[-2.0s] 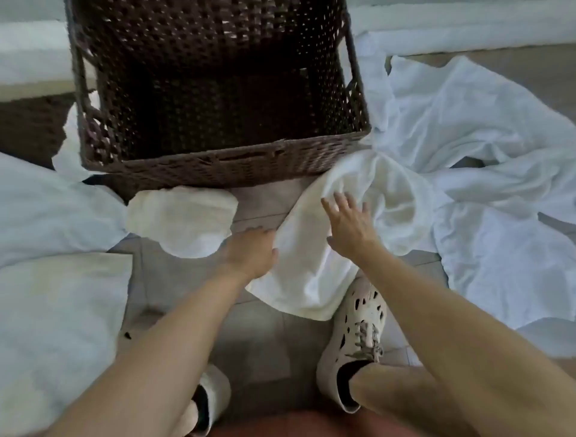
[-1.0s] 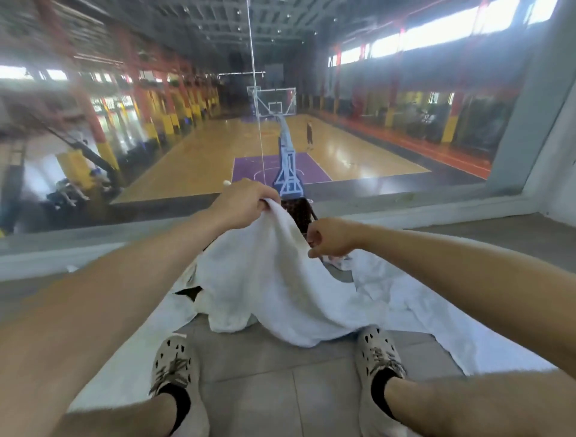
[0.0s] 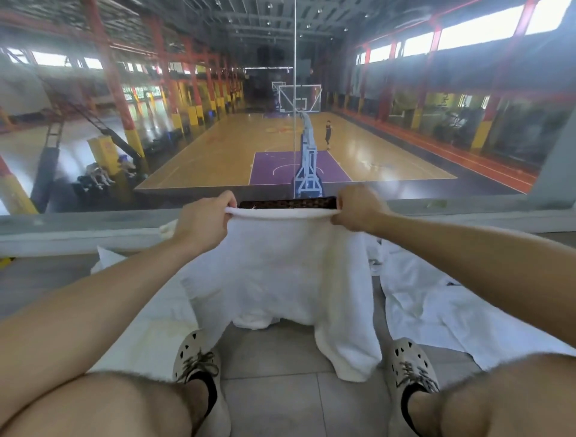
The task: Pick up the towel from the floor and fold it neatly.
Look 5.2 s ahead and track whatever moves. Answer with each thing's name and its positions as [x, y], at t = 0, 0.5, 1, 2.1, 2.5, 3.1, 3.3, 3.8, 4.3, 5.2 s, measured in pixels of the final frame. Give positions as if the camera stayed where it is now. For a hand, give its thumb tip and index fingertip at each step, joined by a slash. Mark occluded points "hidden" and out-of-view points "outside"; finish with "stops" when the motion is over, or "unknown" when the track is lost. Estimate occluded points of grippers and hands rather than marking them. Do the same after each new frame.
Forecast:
white towel: [284, 270] [299, 294] [308, 306] [298, 309] [324, 305] [340, 308] [337, 306] [318, 312] [302, 323] [315, 315]
left hand: [226, 212]/[229, 210] [240, 232]/[242, 234] [278, 256]/[277, 256] [283, 259]/[270, 259] [269, 288]/[263, 294] [330, 284]/[312, 279] [299, 291]/[294, 290] [286, 242]/[281, 249] [271, 274]/[264, 268] [289, 259]/[291, 255]
right hand: [334, 220]/[346, 213] [349, 262]/[369, 258] [340, 239]/[341, 241] [324, 240]/[344, 250] [333, 225]/[333, 231] [322, 233]/[328, 234] [331, 236]/[335, 234] [377, 262]/[386, 257] [382, 237]/[385, 241] [308, 262]/[325, 263]

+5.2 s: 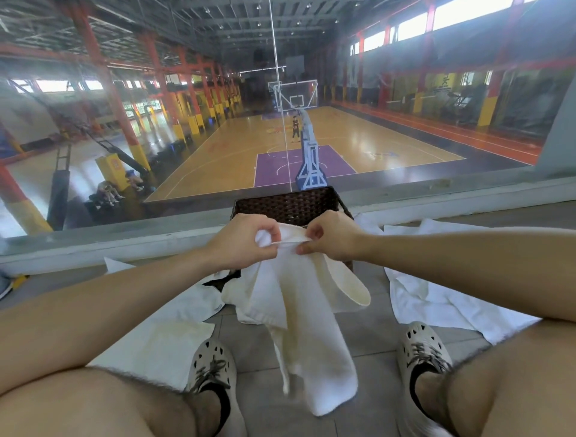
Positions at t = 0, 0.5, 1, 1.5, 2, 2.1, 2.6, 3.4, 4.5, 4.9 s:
white towel: [304, 302] [320, 285] [293, 292] [318, 296] [287, 294] [288, 293] [299, 278] [305, 270] [285, 269] [325, 267]
left hand: [276, 249]/[277, 245] [270, 268]/[266, 267] [273, 224]/[262, 225] [272, 255]/[263, 247] [279, 211]/[258, 211] [278, 211]/[254, 211] [247, 222]/[231, 218] [228, 192]/[223, 201] [259, 198]/[257, 203] [252, 224]/[266, 234]
right hand: [296, 251]/[314, 250] [309, 220]/[320, 226] [335, 226]/[348, 227] [341, 221]/[352, 222] [343, 246]/[347, 239] [349, 248]/[344, 240] [366, 238]/[367, 237] [378, 192]/[382, 187] [319, 234]/[332, 246] [348, 200]/[343, 205]

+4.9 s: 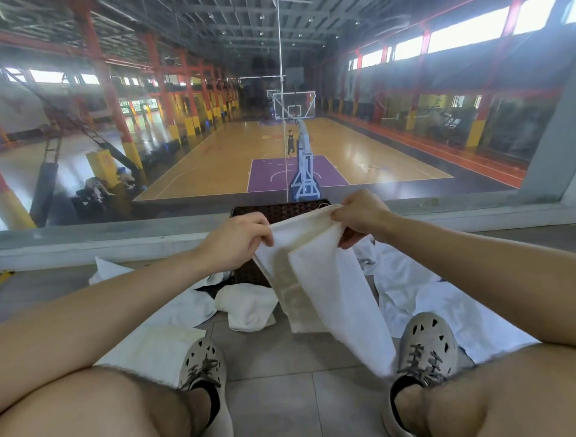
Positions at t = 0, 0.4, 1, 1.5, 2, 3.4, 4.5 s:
white towel: [322, 279] [311, 289] [276, 298] [305, 287] [312, 273] [316, 374] [272, 374]
left hand: [254, 234]/[267, 245] [303, 260]/[292, 246] [275, 246]/[277, 239] [297, 245]/[283, 213] [270, 310]/[276, 292] [332, 390]/[333, 361] [242, 341]/[242, 359]
right hand: [347, 217]/[341, 222] [343, 222]/[337, 224] [318, 263]/[330, 253] [307, 238]/[313, 230] [356, 210]/[344, 205] [374, 376]/[385, 382] [283, 346]/[303, 365]

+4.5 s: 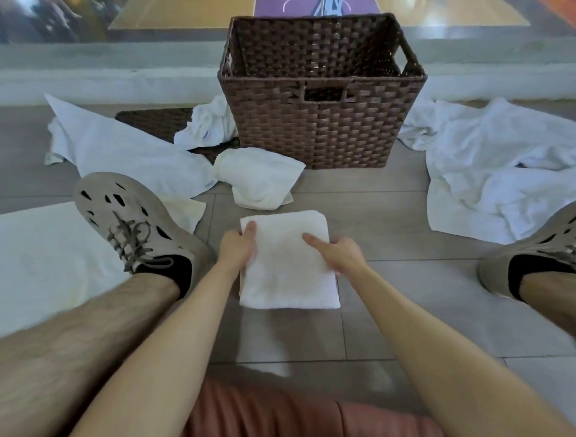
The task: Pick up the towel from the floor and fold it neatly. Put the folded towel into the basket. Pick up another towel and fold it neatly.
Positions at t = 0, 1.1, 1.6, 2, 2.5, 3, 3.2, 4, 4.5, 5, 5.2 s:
white towel: [287, 260] [333, 101] [298, 12] [293, 100] [282, 118] [281, 117] [277, 91] [277, 91] hidden hidden hidden
cream-white towel: [259, 177] [259, 177] [259, 177] [259, 177] [259, 177] [259, 177] [259, 177] [267, 157] [329, 47] outside [492, 59]
left hand: [252, 221]/[251, 239] [252, 40]/[267, 70] [275, 23]/outside [272, 107]/[277, 93] [259, 136]/[262, 107] [256, 128]/[261, 104] [258, 85]/[263, 72] [243, 180]/[246, 161] [301, 61]/[272, 86] outside [360, 39]/[358, 20]
right hand: [304, 234]/[325, 254] [373, 26]/[370, 47] [310, 14]/[317, 23] [306, 101]/[308, 106] [285, 123]/[304, 102] [290, 132]/[290, 111] [292, 91]/[296, 86] [297, 151]/[305, 153] [362, 118]/[364, 99] outside [460, 3]/[457, 36]

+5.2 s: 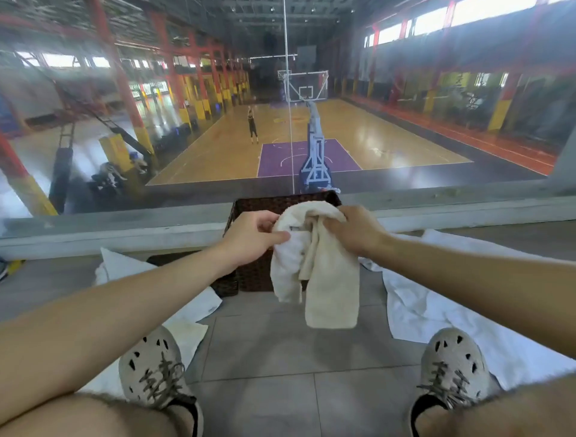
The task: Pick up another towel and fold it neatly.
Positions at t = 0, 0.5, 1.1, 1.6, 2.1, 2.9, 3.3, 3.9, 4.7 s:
cream-white towel: [317, 257] [286, 279] [278, 275] [287, 274] [307, 287] [281, 323] [299, 314] [299, 293] [298, 312]
left hand: [288, 234]/[287, 226] [262, 224]/[256, 234] [260, 230]/[265, 219] [251, 259]/[232, 258] [271, 263]/[268, 241] [291, 254]/[266, 265] [268, 240]/[267, 252] [242, 255]/[263, 259] [308, 273]/[287, 270]
right hand: [329, 219]/[331, 231] [326, 253]/[330, 244] [294, 291]/[293, 262] [351, 209]/[356, 215] [373, 208]/[374, 203] [287, 275]/[307, 271] [335, 256]/[333, 264] [335, 220]/[327, 212] [330, 243]/[331, 239]

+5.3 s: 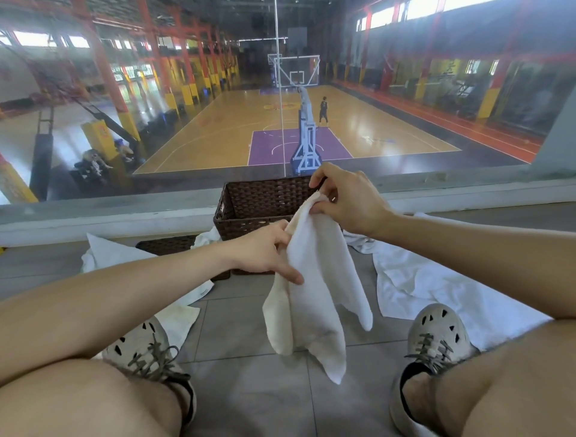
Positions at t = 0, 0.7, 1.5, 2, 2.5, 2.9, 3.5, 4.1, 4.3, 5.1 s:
cream-white towel: [315, 284] [297, 270] [311, 276] [310, 267] [327, 268] [312, 268] [305, 265] [285, 266] [277, 263] [268, 264]
left hand: [306, 280]/[300, 266] [262, 243]/[231, 238] [251, 285]/[257, 279] [259, 264]/[252, 267] [251, 270]/[278, 277] [256, 260]/[273, 259] [266, 233]/[255, 240] [241, 203]/[231, 205] [239, 192]/[227, 194] [265, 208]/[266, 188]
right hand: [312, 206]/[314, 188] [366, 197]/[351, 199] [358, 180]/[342, 184] [363, 183]/[346, 177] [355, 176]/[337, 177] [355, 183]/[339, 188] [369, 185]/[353, 193] [373, 206]/[366, 212] [372, 214]/[363, 217] [329, 248]/[348, 231]

